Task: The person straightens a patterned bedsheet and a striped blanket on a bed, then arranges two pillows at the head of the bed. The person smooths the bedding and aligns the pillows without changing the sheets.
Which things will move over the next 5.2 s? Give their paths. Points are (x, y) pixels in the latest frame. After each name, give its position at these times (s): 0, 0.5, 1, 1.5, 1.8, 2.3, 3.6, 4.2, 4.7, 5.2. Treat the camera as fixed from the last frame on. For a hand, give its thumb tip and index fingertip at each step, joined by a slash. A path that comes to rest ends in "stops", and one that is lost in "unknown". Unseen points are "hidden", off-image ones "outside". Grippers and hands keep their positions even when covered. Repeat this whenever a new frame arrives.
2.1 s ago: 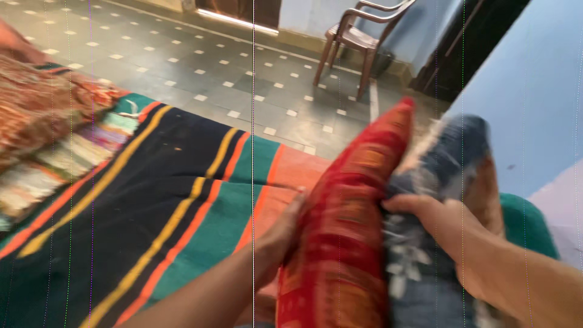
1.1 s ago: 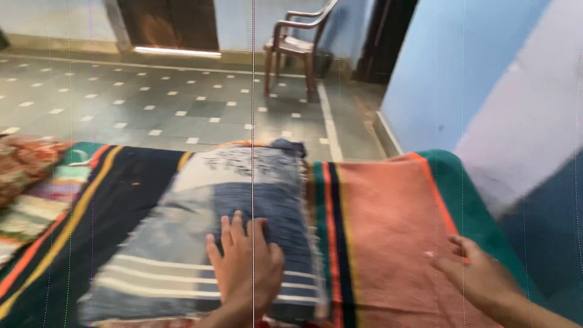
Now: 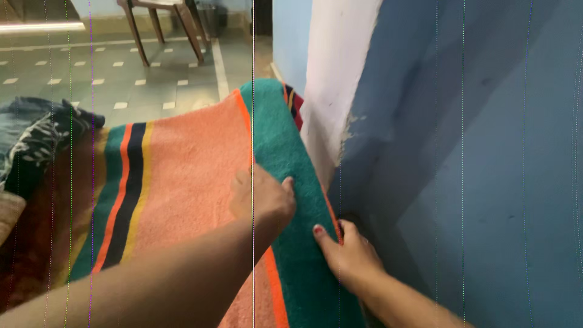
striped blanket: (191, 191) (204, 170) (196, 200) (209, 245) (243, 263) (237, 306) outside outside stops
left hand: (290, 180)/(258, 177) (280, 157)/(269, 162) (291, 172)/(273, 160) (371, 315)/(351, 274) outside/(402, 314) outside outside outside outside outside
right hand: (317, 228)/(340, 224) (333, 194)/(333, 199) (341, 221)/(340, 219) outside/(370, 315) outside/(400, 323) outside outside outside outside outside

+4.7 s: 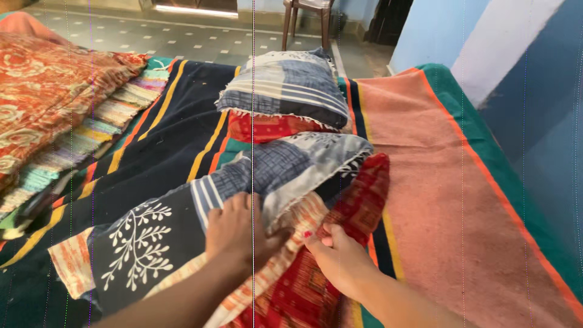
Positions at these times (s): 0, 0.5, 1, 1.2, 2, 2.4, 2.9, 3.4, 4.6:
blue patchwork pillow: (219, 219) (221, 242) (256, 248) (250, 247) (455, 226) (460, 228) (455, 219) (490, 177) (490, 177)
left hand: (289, 230)/(255, 202) (271, 190)/(252, 205) (225, 200)/(196, 201) (208, 205)/(193, 211) (367, 195)/(357, 212) (438, 280)/(417, 232) (388, 230)/(377, 223) (283, 195)/(278, 191) (279, 140)/(284, 121)
right hand: (307, 236)/(327, 225) (287, 230)/(313, 245) (293, 237)/(331, 251) (291, 239)/(326, 254) (478, 166)/(500, 145) (472, 285)/(478, 225) (460, 242)/(451, 222) (383, 197)/(374, 175) (364, 160)/(353, 146)

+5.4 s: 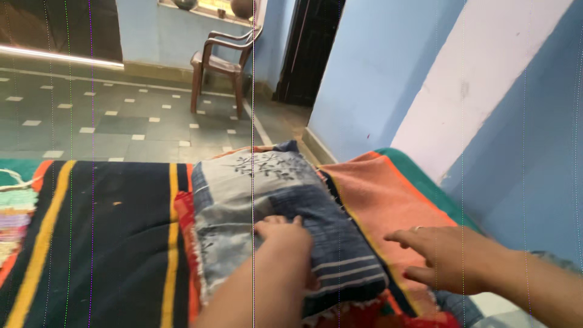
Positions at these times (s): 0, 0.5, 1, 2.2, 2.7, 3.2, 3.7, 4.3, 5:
blue patchwork pillow: (278, 223) (278, 223) (278, 223) (243, 238) (244, 241) (235, 255) (255, 266) (252, 260) (373, 228)
left hand: (308, 289)/(295, 214) (284, 301)/(276, 228) (261, 272)/(256, 240) (254, 243)/(248, 227) (225, 227)/(206, 215) (253, 217)/(218, 209) (260, 220)/(220, 207) (187, 224)/(132, 250) (274, 161)/(257, 176)
right hand: (403, 273)/(383, 236) (387, 260)/(373, 223) (322, 244)/(325, 224) (307, 227)/(310, 238) (315, 224)/(328, 244) (316, 257)/(323, 263) (295, 233)/(306, 240) (288, 223)/(306, 236) (384, 172)/(398, 173)

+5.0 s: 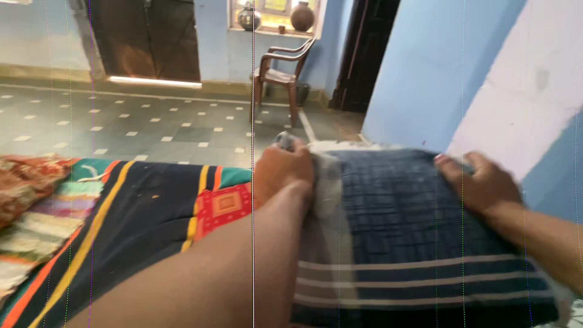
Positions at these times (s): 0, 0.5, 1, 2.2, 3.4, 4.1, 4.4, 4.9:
blue patchwork pillow: (392, 219) (450, 224) (491, 227) (473, 214) stops
blue patchwork pillow: hidden outside outside outside outside outside (562, 262) (562, 262)
left hand: (299, 141)/(286, 157) (437, 239)/(393, 210) (506, 301)/(492, 247) outside/(517, 284) outside/(535, 324) outside/(517, 325) (458, 314)/(443, 293) (363, 269)/(360, 258)
right hand: (441, 162)/(466, 166) (482, 221)/(511, 181) (551, 323)/(550, 252) outside outside outside (526, 298)/(544, 255) (464, 275)/(469, 244)

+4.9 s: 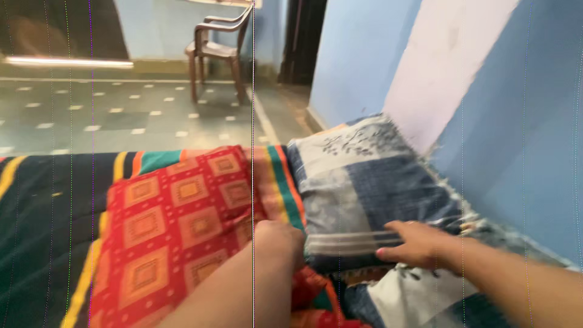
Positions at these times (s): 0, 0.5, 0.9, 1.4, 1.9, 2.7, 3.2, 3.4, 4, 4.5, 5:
blue patchwork pillow: (373, 191) (373, 191) (373, 191) (373, 191) (383, 178) (374, 179) (385, 175) (386, 178) (344, 161) stops
left hand: (293, 256)/(292, 245) (357, 206)/(354, 193) (382, 194)/(377, 181) (353, 205)/(348, 188) (366, 197)/(349, 180) (326, 188)/(288, 196) (326, 192)/(314, 191) (333, 198)/(326, 184) (345, 223)/(343, 208) (203, 219)/(200, 204) (178, 234)/(171, 211)
right hand: (383, 250)/(391, 221) (439, 211)/(441, 182) (438, 217)/(440, 188) (399, 204)/(412, 179) (407, 213)/(423, 187) (431, 196)/(442, 198) (444, 203)/(444, 190) (442, 202)/(449, 187) (376, 206)/(385, 191) (259, 209)/(269, 184) (223, 219)/(235, 210)

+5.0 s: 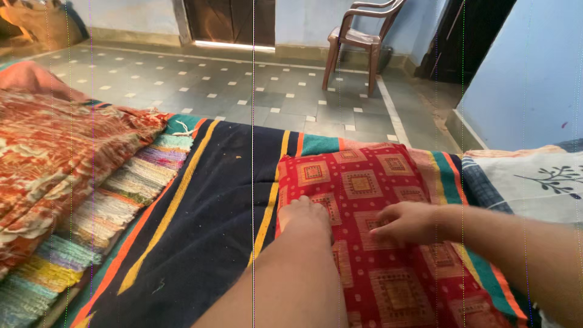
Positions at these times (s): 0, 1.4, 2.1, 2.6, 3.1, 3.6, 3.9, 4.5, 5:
red square-patterned pillow: (369, 237) (369, 237) (391, 227) (392, 228) outside outside outside outside outside
left hand: (324, 241)/(316, 213) (336, 231)/(324, 208) (345, 210)/(290, 205) (332, 196)/(304, 222) (525, 109)/(450, 126) outside outside outside outside/(448, 312)
right hand: (375, 235)/(382, 224) (422, 249)/(423, 218) (430, 233)/(468, 217) (458, 222)/(466, 236) outside outside outside outside outside

